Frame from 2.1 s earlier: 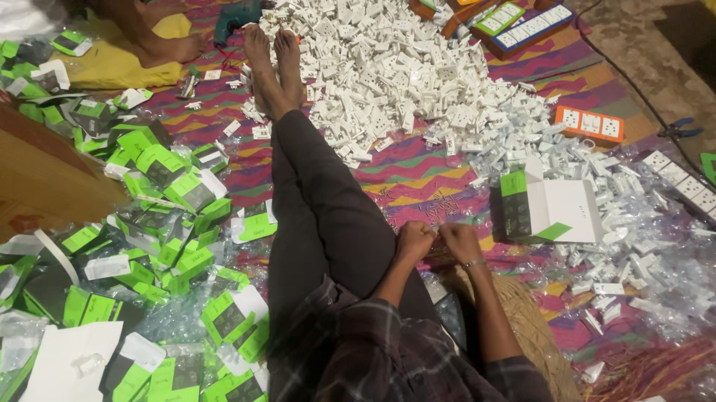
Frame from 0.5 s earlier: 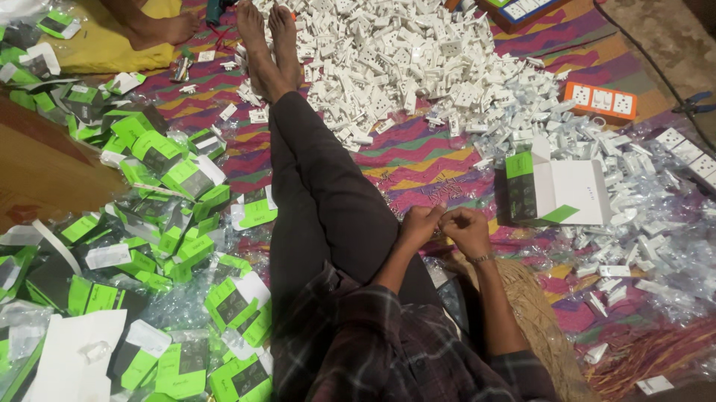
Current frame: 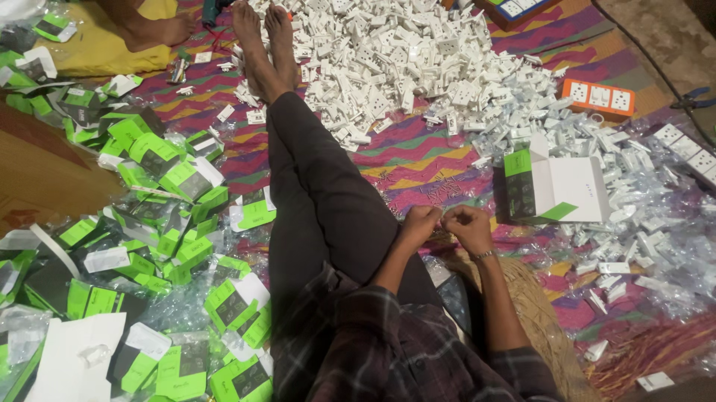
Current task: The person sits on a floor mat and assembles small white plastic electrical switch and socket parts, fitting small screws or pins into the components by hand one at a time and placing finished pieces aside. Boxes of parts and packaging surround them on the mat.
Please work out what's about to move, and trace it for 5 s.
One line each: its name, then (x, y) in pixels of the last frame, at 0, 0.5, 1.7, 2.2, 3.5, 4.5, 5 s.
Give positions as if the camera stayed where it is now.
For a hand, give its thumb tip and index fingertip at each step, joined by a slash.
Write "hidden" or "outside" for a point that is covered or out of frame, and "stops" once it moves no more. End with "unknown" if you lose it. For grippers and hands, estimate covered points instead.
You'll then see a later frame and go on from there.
small metal terminal with screw: (442, 217) (442, 215) (423, 204) (422, 215) (429, 206) (438, 214) (438, 213)
left hand: (441, 207)/(441, 221) (442, 208)/(443, 215) (420, 193)/(427, 210) (426, 207)/(431, 206) (435, 199)/(437, 206) (442, 213)/(440, 214) (440, 209)/(438, 213)
right hand: (444, 220)/(444, 217) (443, 219)/(443, 216) (437, 188)/(443, 181) (419, 216)/(420, 207) (432, 204)/(429, 199) (451, 201)/(446, 204) (446, 206)/(444, 211)

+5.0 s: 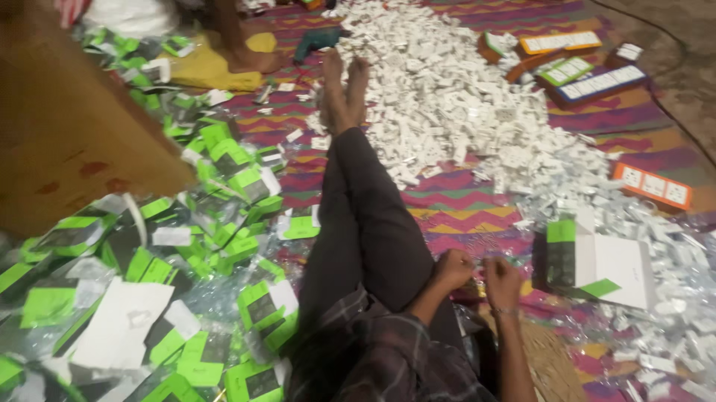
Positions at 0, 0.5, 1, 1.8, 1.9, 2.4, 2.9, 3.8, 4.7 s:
right hand: (484, 257)/(480, 263) (484, 260)/(480, 266) (478, 263)/(478, 259) (480, 265)/(484, 262) (480, 266)/(485, 265) (485, 266)/(489, 266) (483, 272)/(482, 272) (471, 254)/(479, 243) (487, 252)/(476, 256)

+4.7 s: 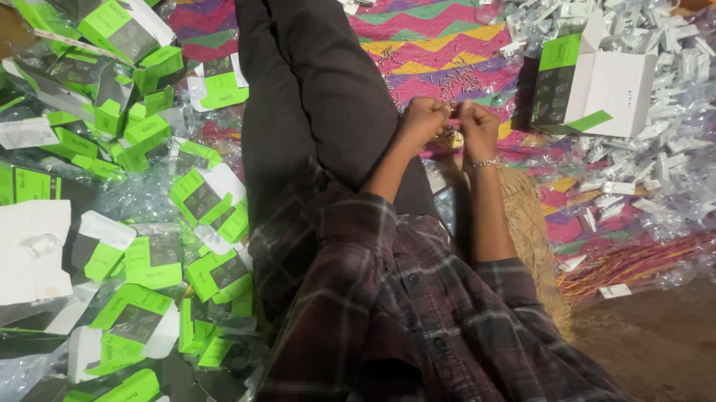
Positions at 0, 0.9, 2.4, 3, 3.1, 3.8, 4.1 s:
small metal terminal with screw: (453, 108) (450, 118) (453, 119) (445, 117) (441, 115) (438, 105) (435, 100)
left hand: (455, 103)/(454, 112) (445, 113)/(444, 115) (459, 99)/(451, 123) (446, 103)/(446, 117) (445, 101)/(436, 117) (446, 86)/(436, 112) (437, 84)/(437, 110)
right hand: (465, 94)/(452, 101) (477, 93)/(456, 110) (449, 122)/(457, 117) (448, 120)/(455, 118) (450, 119)/(455, 119) (437, 105)/(434, 104) (452, 74)/(452, 74)

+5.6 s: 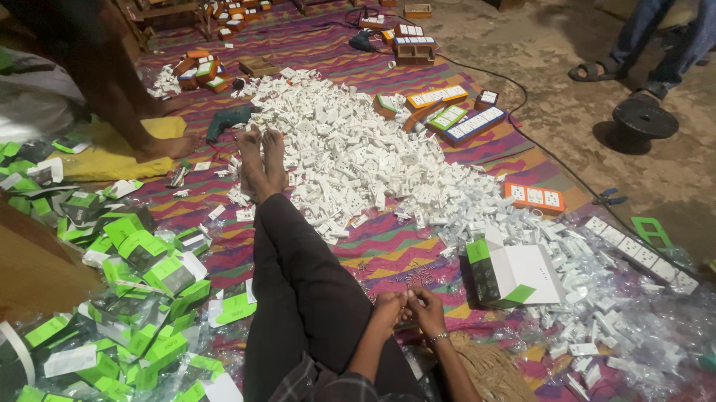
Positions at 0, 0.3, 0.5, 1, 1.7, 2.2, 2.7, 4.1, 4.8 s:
left hand: (410, 287)/(416, 294) (414, 288)/(414, 299) (418, 295)/(416, 302) (418, 303)/(410, 302) (417, 295)/(410, 300) (422, 290)/(421, 291) (422, 287)/(424, 293) (412, 287)/(407, 296) (396, 283)/(401, 288)
right hand: (406, 288)/(402, 290) (409, 293)/(407, 291) (412, 297)/(410, 296) (422, 300)/(418, 293) (414, 296)/(413, 298) (416, 294)/(413, 289) (418, 291)/(416, 285) (408, 294)/(406, 291) (421, 281)/(418, 276)

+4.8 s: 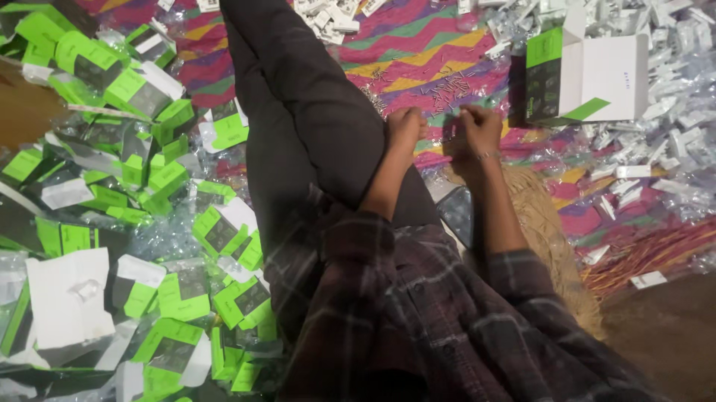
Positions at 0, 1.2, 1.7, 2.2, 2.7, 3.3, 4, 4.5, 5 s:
small metal terminal with screw: (425, 121) (434, 117) (449, 122) (446, 134) (447, 136) (448, 132) (449, 130) (449, 127) (450, 121)
left hand: (421, 98)/(428, 105) (446, 115)/(442, 115) (452, 118)/(453, 121) (449, 131)/(443, 134) (446, 130)/(445, 130) (453, 125)/(450, 132) (444, 125)/(444, 129) (447, 120)/(441, 130) (453, 113)/(453, 119)
right hand: (456, 96)/(453, 90) (436, 121)/(434, 105) (451, 125)/(447, 117) (452, 126)/(446, 124) (452, 130)/(449, 127) (447, 127)/(441, 130) (456, 127)/(446, 121) (445, 120)/(442, 132) (448, 118)/(444, 115)

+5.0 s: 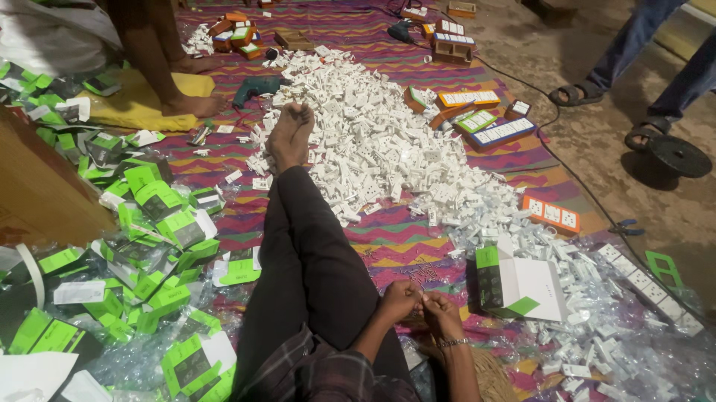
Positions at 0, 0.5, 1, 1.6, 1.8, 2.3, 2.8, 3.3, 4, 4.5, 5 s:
small metal terminal with screw: (423, 295) (421, 295) (422, 298) (410, 292) (410, 292) (404, 281) (400, 287) (413, 284) (412, 288) (416, 289) (416, 301)
left hand: (425, 289)/(425, 294) (425, 291)/(426, 294) (423, 290)/(422, 300) (415, 281)/(406, 294) (414, 282)/(405, 294) (405, 270)/(406, 292) (400, 274)/(409, 285) (415, 281)/(421, 286) (412, 281)/(417, 293) (414, 280)/(419, 283) (423, 298)/(421, 296)
right hand: (421, 292)/(418, 289) (424, 295)/(421, 293) (421, 294)/(419, 293) (414, 308)/(416, 309) (416, 291)/(414, 290) (415, 270)/(426, 262) (394, 296)/(394, 281) (414, 278)/(407, 273) (412, 284)/(411, 279) (421, 283)/(422, 279) (416, 302)/(415, 293)

